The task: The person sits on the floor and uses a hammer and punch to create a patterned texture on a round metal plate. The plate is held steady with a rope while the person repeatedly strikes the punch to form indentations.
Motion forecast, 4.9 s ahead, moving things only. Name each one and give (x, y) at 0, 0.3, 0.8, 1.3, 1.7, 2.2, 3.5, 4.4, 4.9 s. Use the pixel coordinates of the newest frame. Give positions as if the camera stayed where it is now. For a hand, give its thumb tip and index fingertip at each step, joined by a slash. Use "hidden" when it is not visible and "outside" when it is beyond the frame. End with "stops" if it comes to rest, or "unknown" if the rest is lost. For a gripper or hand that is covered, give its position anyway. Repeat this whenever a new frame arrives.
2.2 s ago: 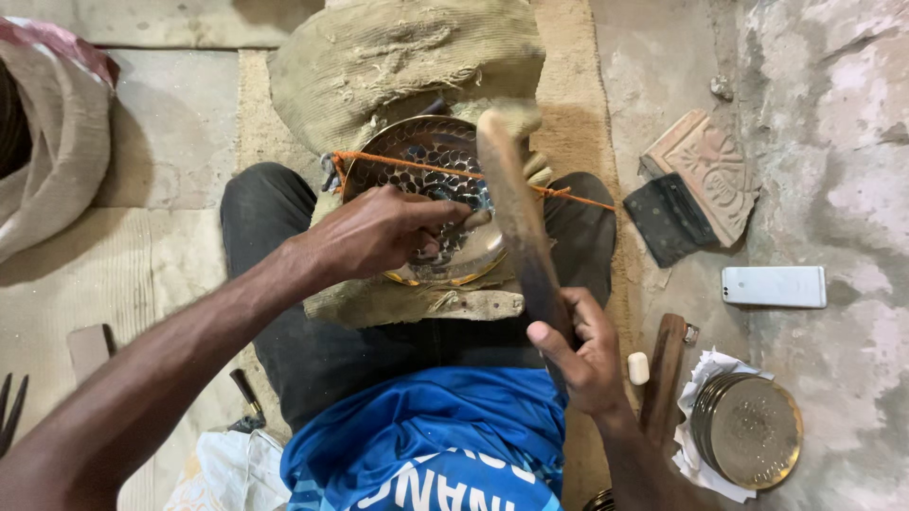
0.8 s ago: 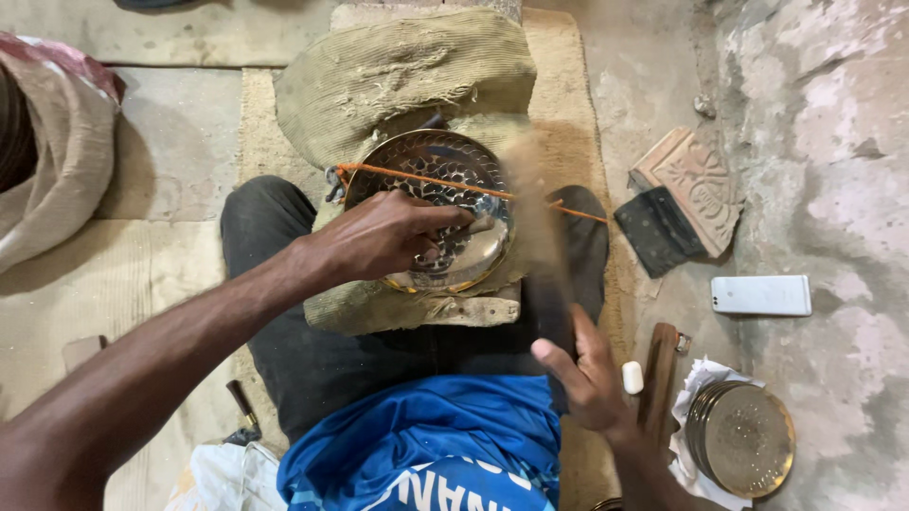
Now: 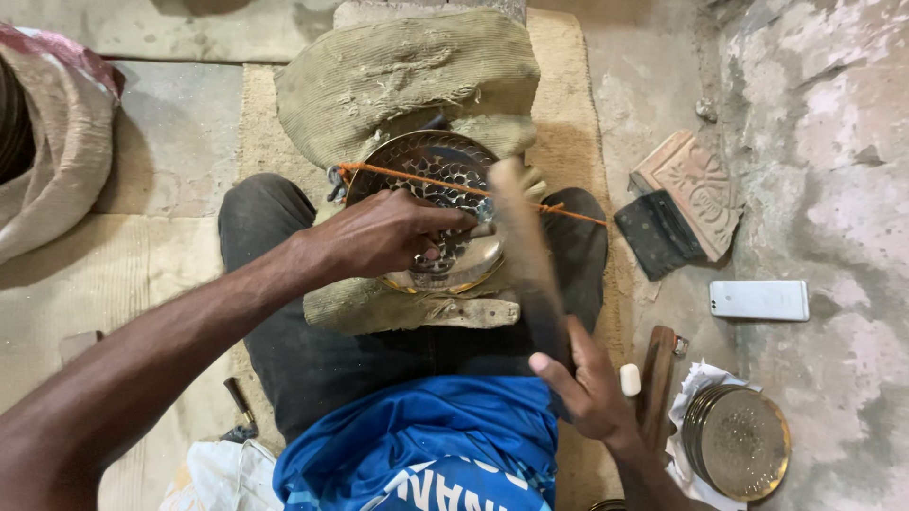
wooden striking stick: (533, 277) (565, 297) (565, 293) (593, 263) (538, 163) (548, 94) (439, 120) (482, 72) (511, 56)
metal punch: (473, 231) (475, 234) (476, 239) (407, 157) (317, 162) (330, 151) (403, 163) (408, 152) (412, 151)
orange rope: (447, 185) (447, 185) (447, 185) (447, 185) (447, 185) (441, 157) (458, 164) stops
left hand: (436, 247)/(478, 220) (431, 247)/(478, 224) (434, 248)/(483, 228) (428, 223)/(435, 171) (340, 208)/(323, 160) (349, 191)/(339, 141) (423, 186)/(406, 143) (423, 184)/(403, 127) (424, 182)/(407, 130)
right hand: (533, 358)/(536, 339) (536, 363)/(539, 336) (530, 369)/(536, 353) (560, 353)/(587, 322) (509, 262)/(540, 235) (528, 190)/(551, 152) (515, 202)/(526, 119) (523, 175)/(526, 97) (534, 137)/(563, 43)

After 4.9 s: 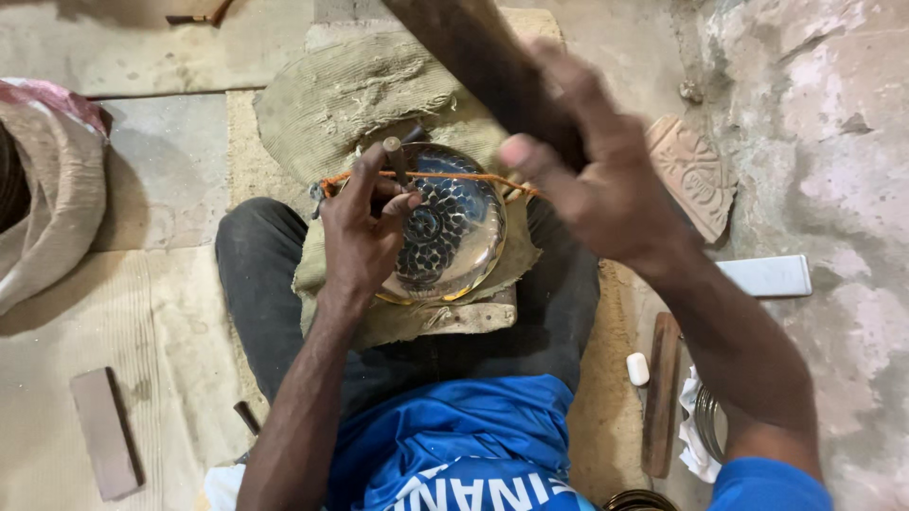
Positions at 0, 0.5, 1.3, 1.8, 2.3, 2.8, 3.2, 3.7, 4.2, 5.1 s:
wooden striking stick: (480, 64) (478, 68) (438, 142) (438, 137) (436, 142) (496, 72) (344, 45) (299, 34) (330, 61) (386, 150)
metal punch: (398, 163) (398, 163) (402, 175) (405, 178) (410, 184) (369, 193) stops
left hand: (412, 192)/(390, 143) (403, 195)/(392, 139) (402, 194)/(400, 141) (399, 196)/(408, 150) (403, 197)/(408, 148) (397, 212)/(355, 174) (393, 209)/(342, 178) (399, 209)/(347, 179) (392, 211)/(346, 174) (399, 210)/(351, 168)
right hand: (511, 141)/(531, 46) (514, 144)/(533, 47) (502, 208)/(490, 135) (510, 202)/(503, 139) (516, 215)/(510, 144) (492, 169)/(508, 123) (432, 121)/(432, 92) (415, 110)/(402, 83) (427, 101)/(420, 89) (452, 110)/(455, 108)

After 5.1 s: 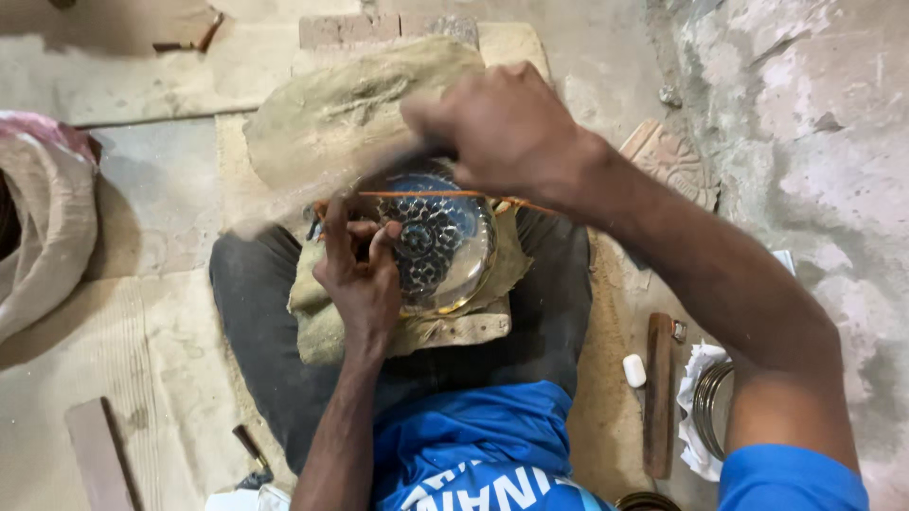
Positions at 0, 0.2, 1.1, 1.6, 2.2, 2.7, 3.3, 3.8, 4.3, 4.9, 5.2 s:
wooden striking stick: (376, 168) (379, 166) (401, 177) (449, 123) (436, 146) (449, 132) (569, 83) (520, 91) (504, 103) (462, 120) (472, 160)
metal punch: (361, 209) (363, 209) (373, 219) (415, 184) (417, 183) (421, 173) (423, 172) (425, 172) (424, 174) (428, 175) (427, 184)
left hand: (392, 225)/(343, 186) (393, 225)/(345, 186) (393, 231)/(356, 189) (412, 212)/(414, 156) (408, 205)/(412, 150) (411, 205)/(412, 144) (413, 206)/(416, 148) (414, 203)/(418, 148) (414, 208)/(419, 152) (414, 205)/(430, 152) (414, 210)/(434, 167)
right hand: (439, 126)/(442, 124) (450, 130)/(458, 133) (475, 165)/(480, 157) (500, 225)/(518, 147) (550, 184)/(515, 143) (559, 174)/(522, 122) (545, 148)/(563, 88) (558, 165)/(553, 109) (546, 192)/(549, 121) (564, 206)/(539, 136) (559, 220)/(545, 157)

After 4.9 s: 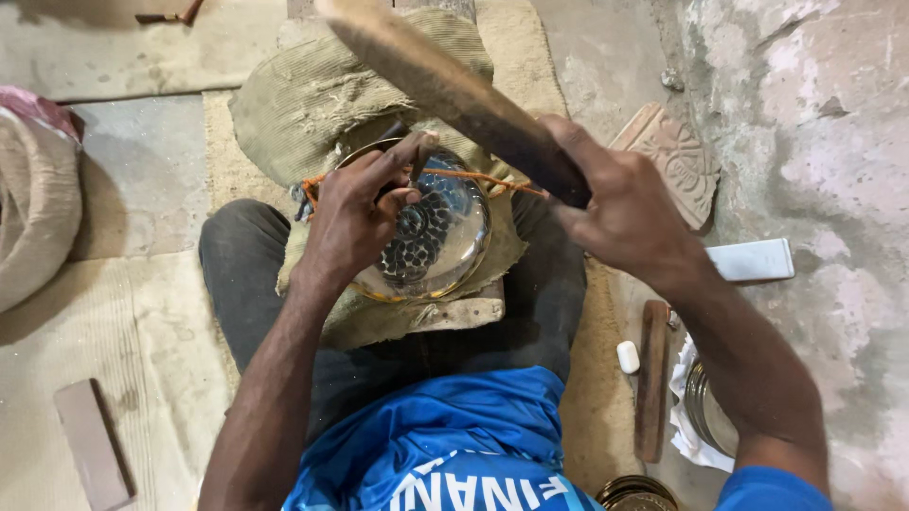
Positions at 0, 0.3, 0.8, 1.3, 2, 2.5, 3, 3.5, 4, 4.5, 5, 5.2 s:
wooden striking stick: (457, 99) (467, 141) (534, 79) (484, 77) (493, 91) (465, 107) (453, 125) (456, 131) (467, 105) (515, 124) (510, 138) (552, 113)
metal punch: (422, 156) (421, 166) (415, 164) (417, 159) (419, 159) (420, 156) (423, 163) (424, 164) (428, 156) (434, 177) (445, 173) (449, 171)
left hand: (407, 188)/(424, 132) (408, 193)/(428, 148) (416, 191)/(404, 137) (417, 190)/(407, 130) (421, 193)/(410, 132) (417, 193)/(415, 128) (409, 187)/(421, 129) (429, 192)/(423, 136) (419, 193)/(426, 138) (434, 206)/(436, 151) (424, 204)/(447, 156) (432, 205)/(447, 151)
right hand: (561, 190)/(536, 116) (555, 204)/(542, 139) (555, 161)/(581, 70) (538, 158)/(544, 80) (550, 169)/(551, 108) (536, 183)/(535, 124) (534, 199)/(526, 139) (533, 212)/(529, 147) (548, 197)/(545, 127) (567, 238)/(601, 155) (553, 224)/(564, 163) (564, 209)/(576, 152)

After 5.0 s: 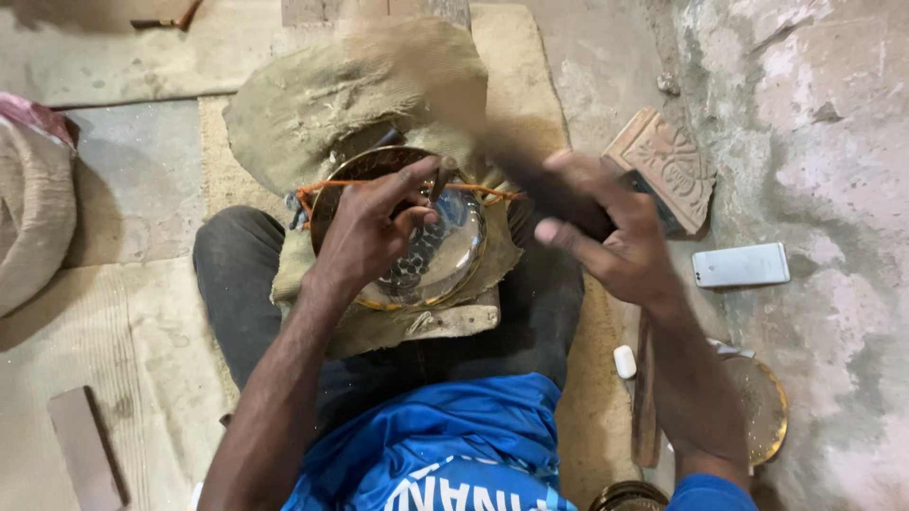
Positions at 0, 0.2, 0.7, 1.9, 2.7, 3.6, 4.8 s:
wooden striking stick: (504, 145) (546, 120) (605, 103) (528, 175) (493, 144) (498, 132) (460, 144)
metal punch: (440, 179) (445, 177) (446, 176) (447, 172) (406, 191) (420, 181) (430, 184)
left hand: (419, 210)/(442, 163) (428, 211)/(442, 157) (434, 211)/(445, 157) (441, 208)/(448, 149) (410, 215)/(407, 166) (420, 214)/(415, 158) (430, 218)/(427, 162)
right hand: (548, 231)/(559, 170) (559, 216)/(571, 159) (598, 186)/(643, 115) (555, 231)/(559, 181) (553, 237)/(579, 170) (536, 200)/(539, 151) (537, 218)/(536, 153)

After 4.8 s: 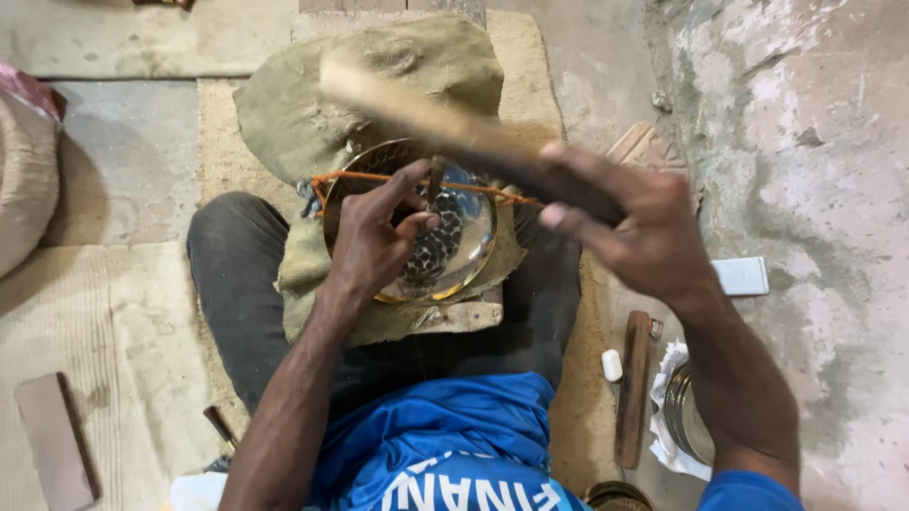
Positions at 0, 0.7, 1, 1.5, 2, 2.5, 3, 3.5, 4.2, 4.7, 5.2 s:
wooden striking stick: (472, 142) (471, 156) (472, 157) (531, 178) (567, 105) (513, 124) (523, 150) (555, 159) (611, 125) (579, 158) (535, 173)
metal punch: (435, 180) (436, 181) (437, 184) (439, 173) (439, 178) (441, 182) (389, 154) (464, 192) stops
left hand: (432, 215)/(433, 158) (433, 219)/(433, 158) (437, 212)/(441, 160) (438, 219)/(436, 155) (434, 218)/(435, 154) (432, 219)/(434, 158) (406, 204)/(396, 148) (428, 226)/(461, 180) stops
right hand: (543, 219)/(546, 155) (548, 232)/(546, 172) (546, 235)/(550, 172) (565, 219)/(566, 175) (596, 193)/(623, 129) (574, 223)/(594, 160) (574, 258)/(605, 195) (537, 222)/(564, 214) (544, 200)/(554, 200) (539, 207)/(554, 209) (543, 216)/(545, 199)

